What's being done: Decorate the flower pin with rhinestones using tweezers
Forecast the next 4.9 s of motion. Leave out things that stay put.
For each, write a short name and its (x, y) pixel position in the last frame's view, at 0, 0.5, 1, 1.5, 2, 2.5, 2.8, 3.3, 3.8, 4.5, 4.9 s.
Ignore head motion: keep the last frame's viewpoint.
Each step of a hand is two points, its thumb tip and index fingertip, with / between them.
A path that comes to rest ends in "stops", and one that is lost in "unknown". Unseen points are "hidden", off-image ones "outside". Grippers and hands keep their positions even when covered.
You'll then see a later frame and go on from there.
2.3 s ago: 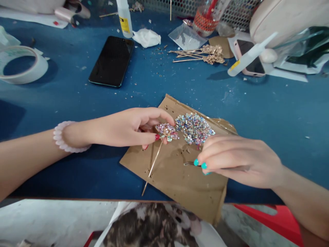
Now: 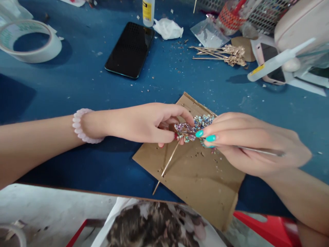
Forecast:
metal tweezers: (234, 145) (232, 144) (231, 144) (233, 145) (233, 148) (231, 149) (234, 146) (233, 124) (235, 123) (236, 129) (235, 129)
right hand: (205, 140)/(209, 150) (205, 139)/(207, 149) (204, 139)/(207, 147) (206, 139)/(208, 150) (205, 140)/(207, 150) (204, 140)/(207, 152) (205, 139)/(207, 150) (206, 129)/(209, 125) (209, 127)/(212, 124) (207, 130)/(209, 131) (207, 130)/(209, 131)

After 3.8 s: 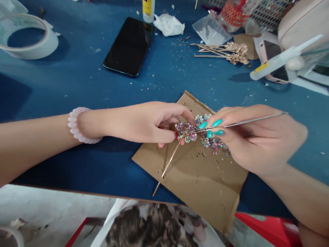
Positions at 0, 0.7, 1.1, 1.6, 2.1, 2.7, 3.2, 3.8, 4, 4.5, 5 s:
metal tweezers: (240, 123) (240, 129) (239, 129) (238, 129) (239, 131) (239, 131) (234, 130) (227, 121) (224, 122) (224, 132) hidden
left hand: (176, 139)/(197, 131) (180, 138)/(197, 132) (176, 138)/(197, 131) (178, 137)/(197, 131) (176, 133)/(196, 129) (176, 135)/(196, 131) (177, 131)/(196, 130) (184, 134)/(193, 128) (188, 135)/(191, 127) (186, 121)/(190, 124) (185, 122)/(190, 124)
right hand: (211, 127)/(215, 124) (209, 130)/(212, 131) (209, 130)/(211, 132) (209, 130)/(210, 131) (209, 131)/(212, 133) (210, 133)/(214, 134) (210, 131)/(215, 130) (213, 125)/(214, 121) (212, 126)/(211, 123) (232, 144)/(222, 146) (203, 133)/(196, 126)

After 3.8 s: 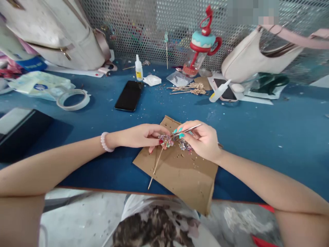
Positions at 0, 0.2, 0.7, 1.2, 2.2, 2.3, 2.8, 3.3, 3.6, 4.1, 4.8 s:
metal tweezers: (186, 130) (185, 131) (181, 136) hidden hidden hidden hidden hidden hidden hidden hidden
left hand: (165, 142)/(172, 138) (168, 142)/(171, 138) (165, 133)/(171, 136) (165, 134)/(172, 136) (165, 136)/(171, 136) (165, 136)/(171, 136) (165, 136)/(171, 137) (165, 136)/(171, 136) (165, 136)/(171, 136) (165, 133)/(168, 136) (164, 133)/(168, 135)
right hand: (180, 134)/(179, 131) (179, 134)/(179, 133) (187, 142)/(182, 143) (176, 139)/(174, 137) (179, 144)/(169, 141) (178, 144)/(169, 140) (179, 143)/(168, 140) (178, 141)/(168, 139) (179, 143)/(169, 141) (177, 154)/(166, 149) (176, 155)/(166, 148)

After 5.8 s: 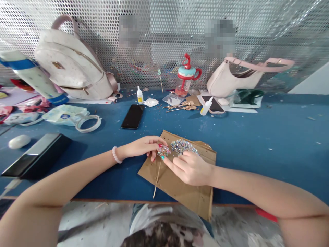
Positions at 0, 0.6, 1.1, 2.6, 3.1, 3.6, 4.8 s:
metal tweezers: hidden (173, 152) (177, 190) (192, 172) (203, 177) (218, 190) (215, 189)
right hand: (175, 165)/(165, 159) (177, 151)/(168, 144) (183, 180)/(178, 185) (197, 169)/(196, 171) (201, 191)/(203, 178) (225, 206)/(223, 192) (228, 200)/(225, 191)

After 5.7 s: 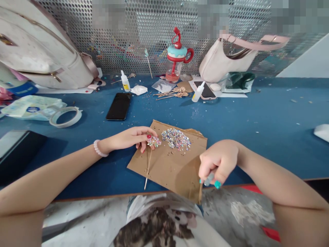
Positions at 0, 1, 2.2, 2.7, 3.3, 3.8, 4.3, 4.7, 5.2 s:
metal tweezers: (210, 178) (184, 154) (171, 150) (168, 148) (185, 143) (185, 141) (198, 123) (192, 122) (178, 119)
right hand: (229, 194)/(221, 180) (188, 153)/(188, 155) (174, 151)/(176, 155) (170, 149)/(173, 153) (181, 142)/(184, 146) (181, 138)/(183, 142) (194, 119)/(196, 124) (190, 118)/(192, 124) (178, 115)/(180, 120)

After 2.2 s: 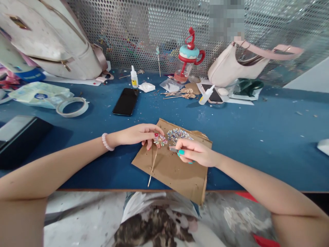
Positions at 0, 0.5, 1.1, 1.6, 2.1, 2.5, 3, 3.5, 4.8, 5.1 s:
metal tweezers: (177, 150) (175, 148) (192, 144) (192, 142) (206, 126) (199, 125) (186, 120) (192, 120) hidden (199, 147)
right hand: (181, 152)/(182, 155) (177, 149)/(178, 153) (188, 143)/(190, 148) (188, 139)/(189, 143) (203, 121)/(204, 127) (198, 121)/(200, 126) (186, 116)/(188, 121) (192, 116)/(193, 121) unknown

